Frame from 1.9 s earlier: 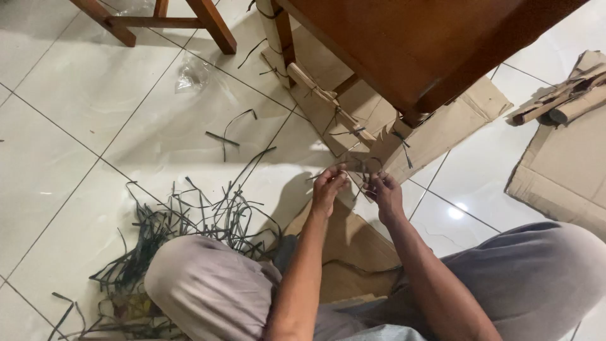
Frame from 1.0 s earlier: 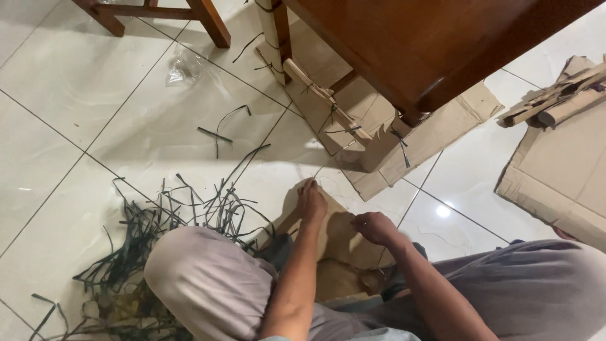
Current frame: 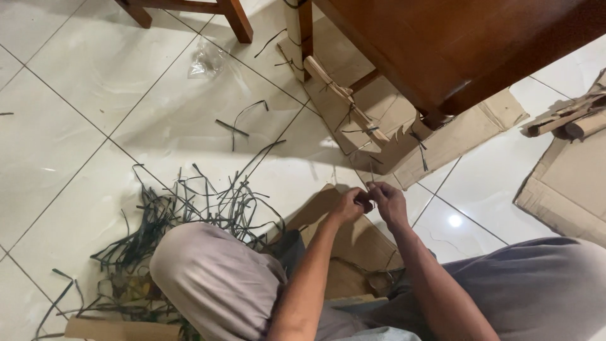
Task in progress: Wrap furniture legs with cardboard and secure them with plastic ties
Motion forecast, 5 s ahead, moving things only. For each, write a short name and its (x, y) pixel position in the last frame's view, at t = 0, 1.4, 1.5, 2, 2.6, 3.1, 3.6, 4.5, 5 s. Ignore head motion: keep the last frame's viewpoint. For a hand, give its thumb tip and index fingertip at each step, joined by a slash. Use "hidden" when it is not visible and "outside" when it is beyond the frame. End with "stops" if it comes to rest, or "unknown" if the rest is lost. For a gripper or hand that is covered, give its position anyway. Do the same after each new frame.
short bent black plastic tie: (369, 188) (347, 181) (343, 184) (308, 176) (301, 175) stops
black plastic tie strip: hidden hidden hidden hidden (194, 176) (195, 179) (244, 160) (315, 142) (385, 162)
left hand: (367, 206)/(368, 199) (328, 168)/(329, 170) (319, 173)/(320, 173) (270, 203)/(268, 198) (218, 199)/(205, 193) (208, 195)/(206, 193) (262, 164)/(260, 163) (317, 139)/(313, 141) (382, 160)/(382, 162)
right hand: (368, 187)/(366, 188) (361, 199)/(363, 199) (356, 198)/(358, 199) (319, 195)/(329, 184) (317, 225)/(318, 212) (311, 229)/(313, 206) (312, 200)/(313, 194) (376, 182)/(373, 188) (396, 168)/(398, 162)

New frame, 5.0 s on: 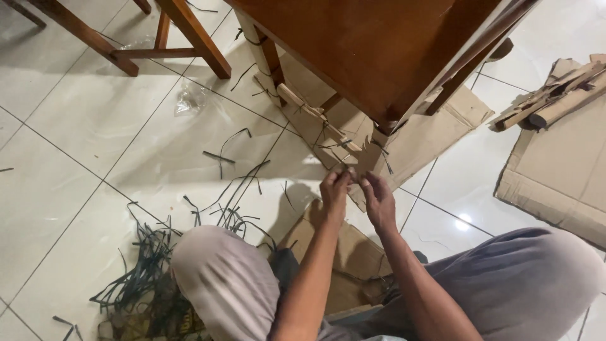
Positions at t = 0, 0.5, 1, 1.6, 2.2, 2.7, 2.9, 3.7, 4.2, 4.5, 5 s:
black plastic tie strip: (350, 173) (388, 161) (374, 157) (370, 156) (362, 168) (365, 167) (369, 168) (380, 171) (379, 174) (379, 176) (376, 179)
left hand: (349, 172)/(350, 174) (357, 155)/(357, 148) (367, 160)/(368, 141) (360, 151)/(366, 151) (350, 161)/(352, 162) (362, 167)/(361, 169) (363, 169)/(366, 170) (375, 169)/(375, 169) (374, 171)/(374, 171) (376, 173)/(376, 172) (376, 179)/(375, 176)
right hand: (361, 178)/(365, 172) (417, 180)/(412, 185) (382, 157)/(382, 148) (369, 166)/(376, 148) (369, 164)/(378, 152) (369, 165)/(379, 150) (371, 167)/(385, 150) (382, 175)/(380, 171) (379, 181)/(378, 175) (381, 184)/(378, 178) (378, 186)/(376, 186)

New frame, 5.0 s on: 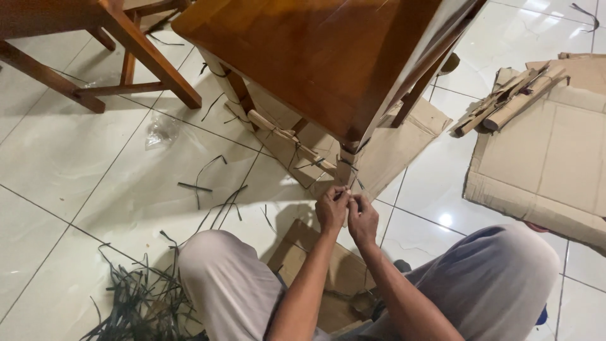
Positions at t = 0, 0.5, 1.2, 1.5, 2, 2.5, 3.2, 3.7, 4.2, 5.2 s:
left hand: (350, 193)/(348, 190) (348, 198)/(348, 196) (342, 198)/(343, 199) (343, 198)/(344, 198) (342, 192)/(341, 193) (330, 182)/(342, 184) (344, 192)/(346, 185) (341, 197)/(344, 196) (331, 184)/(331, 183) (340, 191)/(345, 191)
right hand: (352, 200)/(350, 200) (343, 191)/(347, 191) (347, 190)/(346, 187) (347, 197)/(346, 190) (346, 195)/(345, 192) (346, 191)/(348, 191) (348, 194)/(347, 188) (346, 193)/(346, 191) (350, 190)/(351, 192) (357, 179)/(361, 183)

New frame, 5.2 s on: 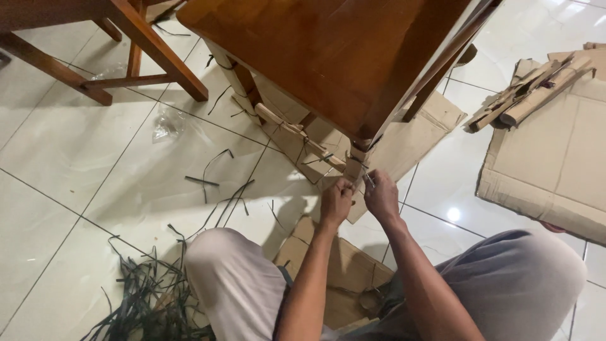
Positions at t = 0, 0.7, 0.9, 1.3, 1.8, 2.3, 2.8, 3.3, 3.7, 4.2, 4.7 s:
left hand: (347, 190)/(352, 189) (343, 186)/(348, 188) (345, 184)/(347, 184) (352, 184)/(343, 184) (346, 175)/(341, 171) (341, 182)/(339, 183) (353, 186)/(353, 187) (347, 184)/(356, 180) (348, 182)/(356, 178) (350, 179)/(349, 182) (348, 181)/(349, 181)
right hand: (365, 178)/(368, 181) (361, 186)/(361, 186) (361, 187)/(362, 185) (361, 190)/(360, 188) (359, 191)/(360, 192) (357, 188)/(357, 185) (352, 189)/(351, 181) (352, 186)/(352, 182) (352, 187)/(352, 184) (353, 182)/(359, 181) (354, 181)/(353, 179)

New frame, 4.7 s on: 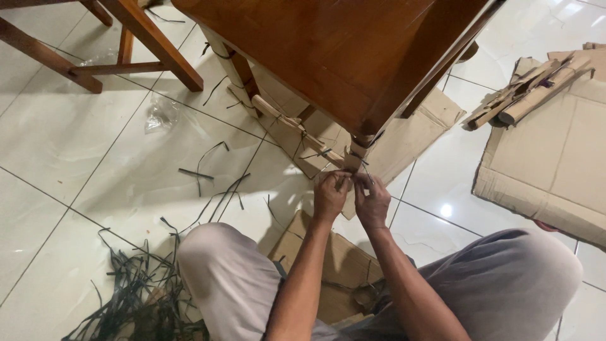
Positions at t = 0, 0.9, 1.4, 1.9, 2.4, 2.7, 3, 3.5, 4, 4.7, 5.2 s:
black plastic tie strip: (352, 176) (349, 175) (348, 177) (349, 176) (350, 180) (349, 181) (349, 182) (351, 183) (350, 187) stops
left hand: (349, 178)/(350, 177) (348, 177)/(346, 176) (348, 180)/(347, 179) (350, 175)/(348, 178) (345, 175)/(344, 173) (342, 175)/(343, 172) (342, 174)/(342, 174) (351, 179)/(350, 185) (354, 176)/(354, 179) (346, 189)/(345, 192) (293, 218)/(293, 217)
right hand: (355, 178)/(354, 176) (353, 182)/(353, 180) (350, 182)/(350, 180) (351, 182)/(352, 181) (355, 186)/(358, 186) (355, 187)/(357, 188) (355, 188)/(357, 191) (355, 190)/(356, 193) (352, 193)/(352, 197) (342, 213)/(342, 213) (330, 227)/(329, 226)

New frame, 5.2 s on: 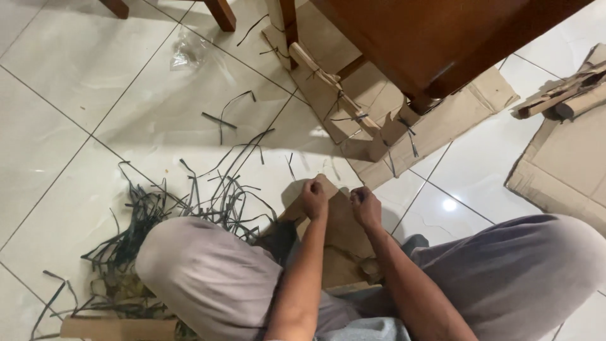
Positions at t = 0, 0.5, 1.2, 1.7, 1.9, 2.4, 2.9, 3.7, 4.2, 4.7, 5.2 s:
short bent black plastic tie: (291, 167) (291, 167) (281, 180) (315, 170) (314, 174) (308, 181) stops
long thin black plastic tie: (244, 145) (244, 145) (244, 145) (244, 145) (244, 145) (244, 145) (259, 150) (334, 178) (308, 180) (276, 176) (272, 178)
left hand: (316, 181)/(316, 180) (294, 192)/(293, 192) (302, 184)/(305, 187) (323, 179)/(323, 179) (323, 178)/(322, 178) (286, 170)/(277, 163) (272, 171)/(263, 165) (347, 201)/(346, 189) (279, 171)/(287, 167) (287, 174)/(297, 171) (294, 203)/(293, 211)
right hand: (353, 196)/(352, 194) (317, 215)/(315, 207) (326, 201)/(323, 197) (334, 190)/(337, 184) (328, 194)/(330, 191) (320, 214)/(320, 197) (317, 210)/(317, 197) (346, 172)/(345, 170) (367, 185)/(367, 186) (343, 195)/(345, 191) (310, 198)/(311, 195)

